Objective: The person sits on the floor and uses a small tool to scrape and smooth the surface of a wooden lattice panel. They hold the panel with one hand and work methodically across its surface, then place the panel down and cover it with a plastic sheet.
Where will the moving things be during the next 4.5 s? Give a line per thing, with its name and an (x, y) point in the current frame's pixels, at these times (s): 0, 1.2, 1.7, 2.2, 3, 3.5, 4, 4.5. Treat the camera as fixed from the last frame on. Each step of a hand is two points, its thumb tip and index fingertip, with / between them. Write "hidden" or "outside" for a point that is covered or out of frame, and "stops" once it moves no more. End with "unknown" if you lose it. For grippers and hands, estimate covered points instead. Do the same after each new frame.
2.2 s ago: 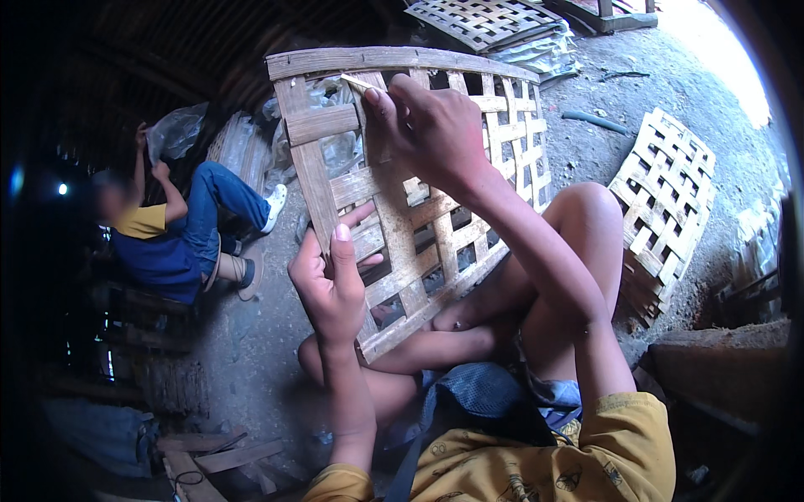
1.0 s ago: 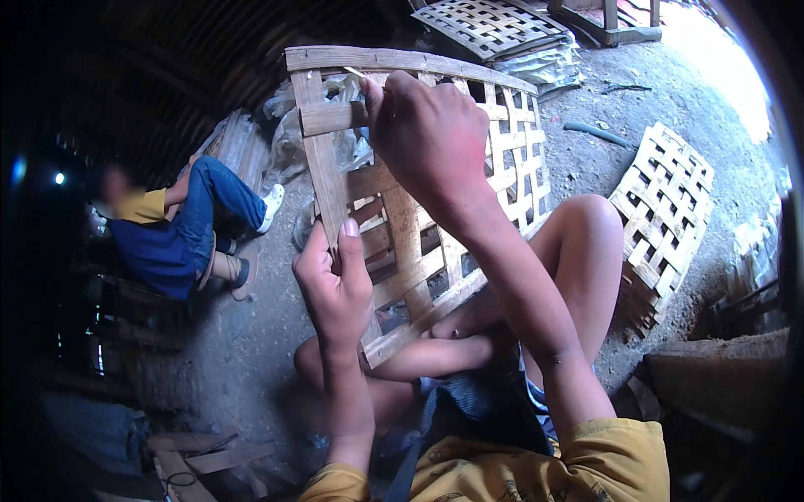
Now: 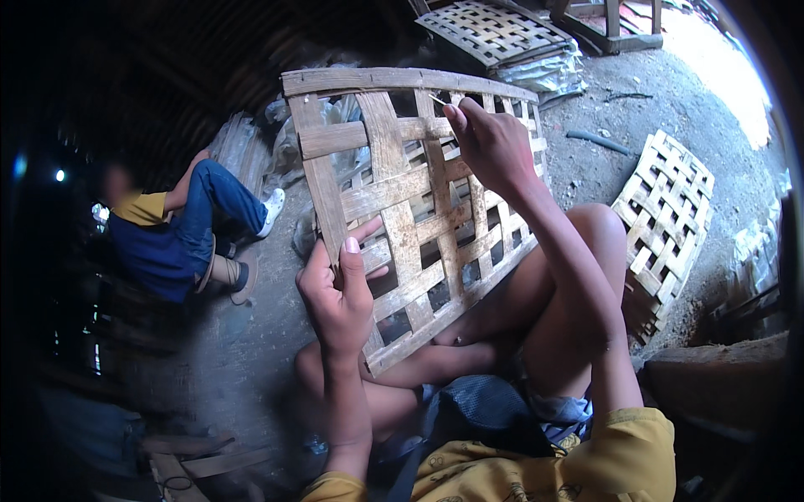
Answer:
small thin scraping stick: (438, 100) (410, 90) (408, 92) (458, 108) (480, 115) (446, 105) (457, 103) (456, 107)
right hand: (442, 112)/(459, 124) (419, 106)/(441, 121) (419, 104)/(441, 120) (461, 108)/(480, 122) (478, 115)/(489, 131) (453, 115)/(463, 131) (462, 111)/(470, 121) (467, 116)/(474, 129)

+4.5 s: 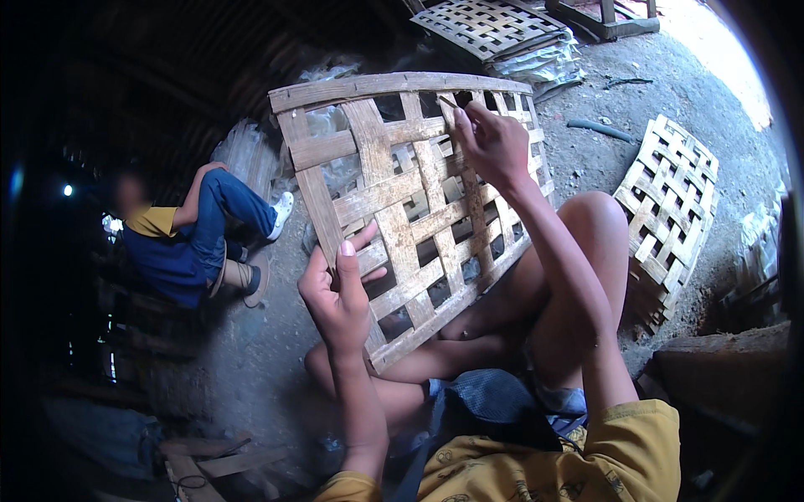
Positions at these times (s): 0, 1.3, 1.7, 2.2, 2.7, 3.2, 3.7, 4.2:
small thin scraping stick: (448, 103) (477, 100) (468, 99) (458, 101) (463, 93) (464, 90) (452, 104) (474, 105)
right hand: (459, 112)/(468, 124) (482, 105)/(480, 122) (470, 102)/(466, 127) (461, 101)/(467, 128) (462, 101)/(470, 106) (463, 95)/(469, 100) (453, 107)/(453, 107) (477, 111)/(477, 116)

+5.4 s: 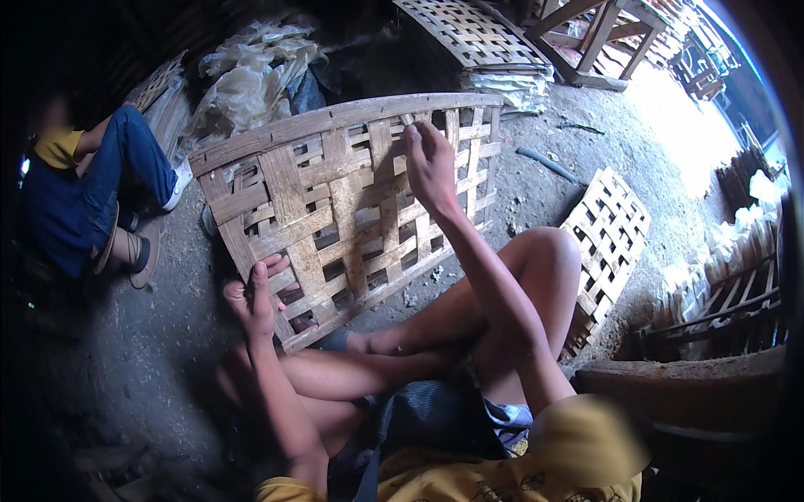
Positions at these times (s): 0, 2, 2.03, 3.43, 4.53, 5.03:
woven bamboo lattice panel: (358, 207) (347, 223) stops
small thin scraping stick: (408, 122) (453, 133) (452, 132) (407, 132) (393, 134) (414, 127)
right hand: (409, 129)/(404, 138) (444, 128)/(441, 142) (448, 128)/(447, 146) (417, 136)/(420, 136) (401, 141)/(403, 139) (428, 120)/(426, 130)

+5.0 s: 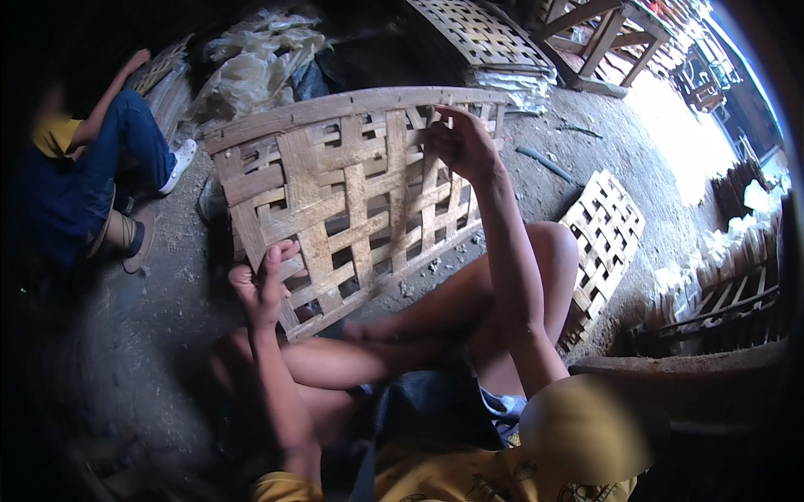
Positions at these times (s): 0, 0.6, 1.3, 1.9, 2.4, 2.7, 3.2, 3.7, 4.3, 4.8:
small thin scraping stick: (430, 113) (458, 113) (476, 121) (491, 125) (480, 126) (492, 123) (495, 115) (486, 115) (487, 111) (475, 117)
left hand: (276, 247)/(289, 245) (280, 247)/(291, 243) (278, 245)/(288, 242) (274, 249)/(284, 245) (279, 249)/(287, 247) (279, 252)/(286, 246) (251, 245)/(280, 246) stops
right hand: (444, 107)/(441, 116) (458, 109)/(457, 117) (455, 112)/(443, 111) (472, 110)/(464, 113) (485, 109)/(479, 111) (493, 107)/(486, 108) (499, 121)/(493, 126) (486, 119)/(484, 126) (485, 109)/(484, 124) (480, 112)/(473, 121)

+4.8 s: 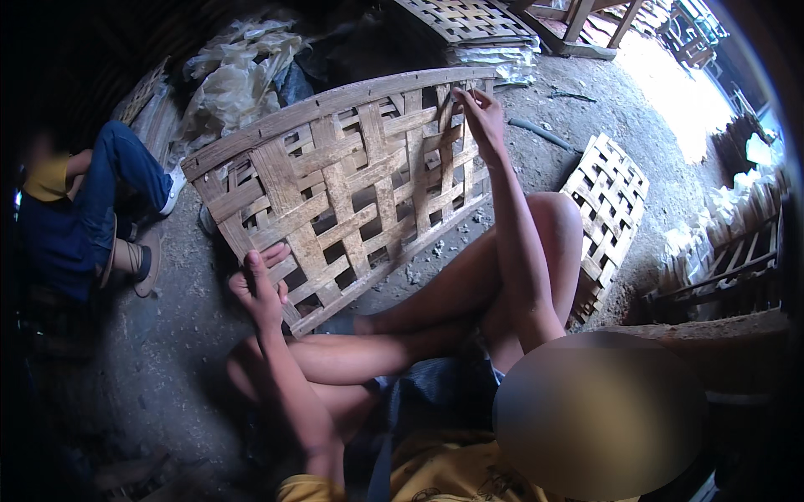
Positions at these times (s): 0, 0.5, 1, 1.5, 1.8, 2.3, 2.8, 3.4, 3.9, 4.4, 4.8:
woven bamboo lattice panel: (352, 187) (352, 188) (354, 192) (366, 186) (355, 190) (362, 183) (366, 184) (378, 181) (366, 183) stops
small thin scraping stick: (457, 93) (471, 99) (498, 103) (489, 91) (476, 100) (486, 92) (509, 100) (522, 93) (488, 91) (482, 85) (476, 86)
left hand: (251, 249)/(279, 252) (253, 251)/(280, 251) (256, 250)/(284, 250) (257, 250)/(285, 250) (257, 251)/(282, 252) (274, 249)/(293, 248) stops
right hand: (461, 87)/(456, 97) (472, 79)/(463, 81) (481, 90)/(474, 98) (480, 90)/(475, 92) (475, 83)/(468, 82) (483, 75)/(482, 83) (490, 88)/(484, 98) (488, 78)/(480, 79) (484, 90)/(486, 93) (487, 86)/(487, 91) (476, 84)/(477, 89)

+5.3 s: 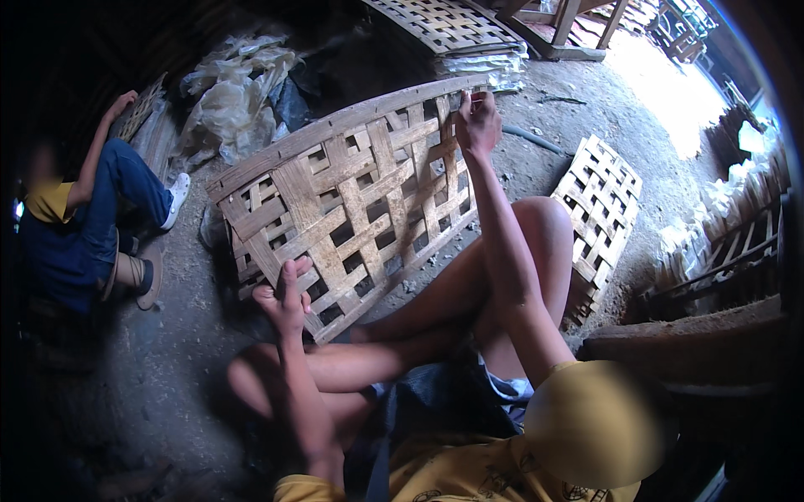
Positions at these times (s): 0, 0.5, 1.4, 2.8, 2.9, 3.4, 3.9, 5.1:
small thin scraping stick: (474, 100) (452, 96) (467, 109) (474, 97) (476, 97) (474, 96) (488, 102) (484, 97)
right hand: (463, 94)/(471, 101) (458, 97)/(467, 98) (466, 91)/(458, 93) (478, 100)/(476, 107) (479, 100)/(477, 106) (477, 99)/(476, 104) (493, 97)/(492, 107) (485, 97)/(482, 97)

